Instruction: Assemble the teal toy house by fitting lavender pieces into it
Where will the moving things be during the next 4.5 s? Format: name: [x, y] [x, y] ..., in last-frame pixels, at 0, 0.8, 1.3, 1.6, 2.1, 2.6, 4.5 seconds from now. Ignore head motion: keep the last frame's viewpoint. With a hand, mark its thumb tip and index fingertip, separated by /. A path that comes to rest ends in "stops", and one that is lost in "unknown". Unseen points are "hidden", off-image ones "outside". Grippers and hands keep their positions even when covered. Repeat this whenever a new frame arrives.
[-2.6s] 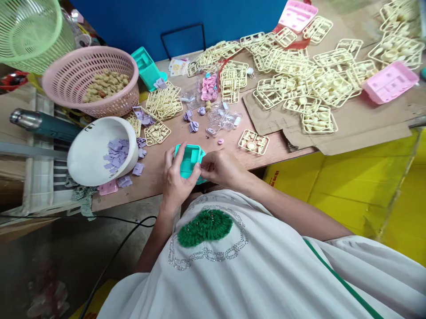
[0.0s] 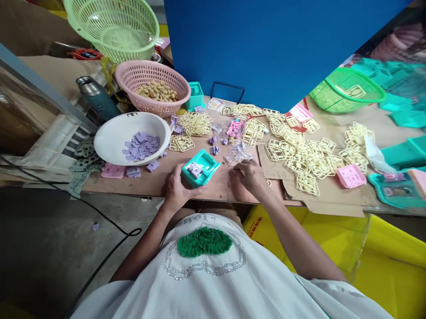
teal toy house: [201, 168] [212, 171] [212, 171] [210, 172] [210, 174] [206, 171] [204, 176]
left hand: [206, 188]/[189, 168] [215, 190]/[203, 184] [217, 191]/[202, 186] [217, 190]/[201, 186] [214, 191]/[202, 185] [213, 192]/[200, 186] [199, 167]/[195, 163]
right hand: [236, 169]/[233, 174] [220, 179]/[218, 185] [219, 183]/[217, 192] [214, 188]/[213, 194] [218, 182]/[217, 189] [212, 185]/[214, 191] [207, 178]/[205, 168]

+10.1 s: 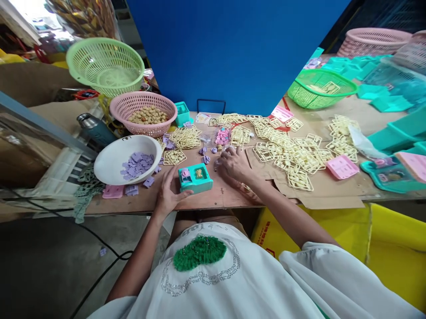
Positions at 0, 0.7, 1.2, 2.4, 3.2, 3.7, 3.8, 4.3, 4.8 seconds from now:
clear plastic window piece: hidden [206, 173] [215, 176] [213, 175] [214, 176] [212, 176] [213, 176] [199, 171] [202, 175]
left hand: [191, 189]/[178, 166] [204, 177]/[199, 170] [202, 186]/[204, 170] [204, 186]/[208, 168] [204, 186]/[208, 168] [198, 185]/[185, 167] stops
right hand: [221, 163]/[219, 165] [204, 164]/[210, 171] [208, 172]/[217, 173] [205, 169]/[215, 173] [206, 169]/[213, 172] [207, 170]/[216, 174] [208, 169]/[218, 173] [198, 167]/[205, 173] [196, 184]/[188, 180]

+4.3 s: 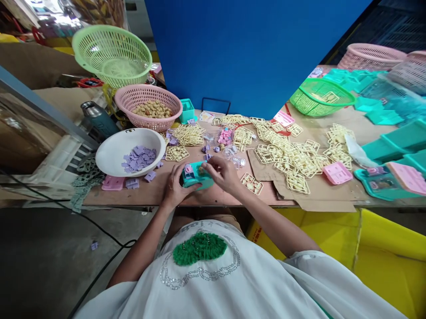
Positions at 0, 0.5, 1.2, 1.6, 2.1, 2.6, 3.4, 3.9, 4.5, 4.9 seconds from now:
clear plastic window piece: [204, 168] [206, 172] [209, 177] [209, 178] hidden hidden hidden hidden hidden hidden
left hand: [201, 183]/[189, 164] [201, 183]/[189, 164] [203, 192]/[191, 169] [197, 185]/[186, 164] [200, 192]/[185, 160] [195, 183]/[178, 160] [181, 179]/[170, 164] [179, 178]/[173, 165] [180, 178]/[177, 166] [182, 179]/[182, 170]
right hand: [204, 164]/[209, 171] [201, 180]/[192, 177] [205, 181]/[208, 154] [208, 178]/[204, 169] [212, 183]/[207, 164] [213, 188]/[213, 169] [234, 167]/[229, 164] [225, 168]/[218, 166] [225, 169]/[219, 167] [229, 162]/[222, 160]

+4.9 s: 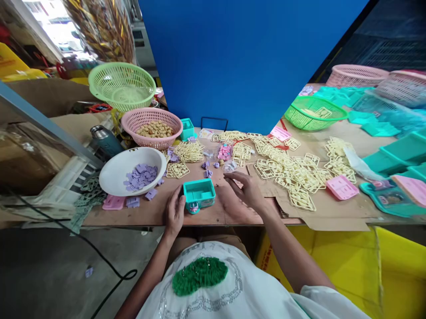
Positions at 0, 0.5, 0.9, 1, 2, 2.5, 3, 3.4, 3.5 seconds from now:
right hand: [227, 178]/[221, 176] [210, 137]/[211, 134] [204, 136]/[207, 132] [205, 136]/[208, 131] [199, 142]/[200, 138] [201, 145]/[202, 140] [201, 143]/[202, 137] [200, 129]/[203, 129] [199, 131]/[203, 135]

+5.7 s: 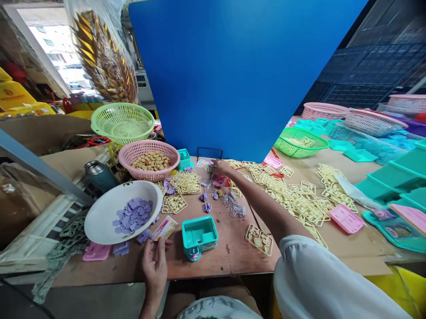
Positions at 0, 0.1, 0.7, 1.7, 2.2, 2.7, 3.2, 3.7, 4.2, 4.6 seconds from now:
colorful sticker sheet: [164, 229] [164, 229] [165, 228] [187, 240] [196, 240] [190, 232] [170, 238] [160, 237] stops
left hand: [163, 238]/[163, 241] [163, 238]/[163, 241] [162, 237]/[163, 236] [185, 247]/[182, 248] [184, 245]/[178, 233] [184, 243]/[177, 242] [173, 242]/[167, 234] [159, 238]/[157, 234] stops
right hand: [209, 169]/[211, 165] [211, 169]/[212, 166] [223, 178]/[220, 179] [197, 243]/[205, 253] [205, 238]/[210, 240] [209, 231]/[205, 223] [210, 242]/[209, 247] [227, 204]/[227, 208] [221, 192]/[219, 194] [228, 187]/[226, 190]

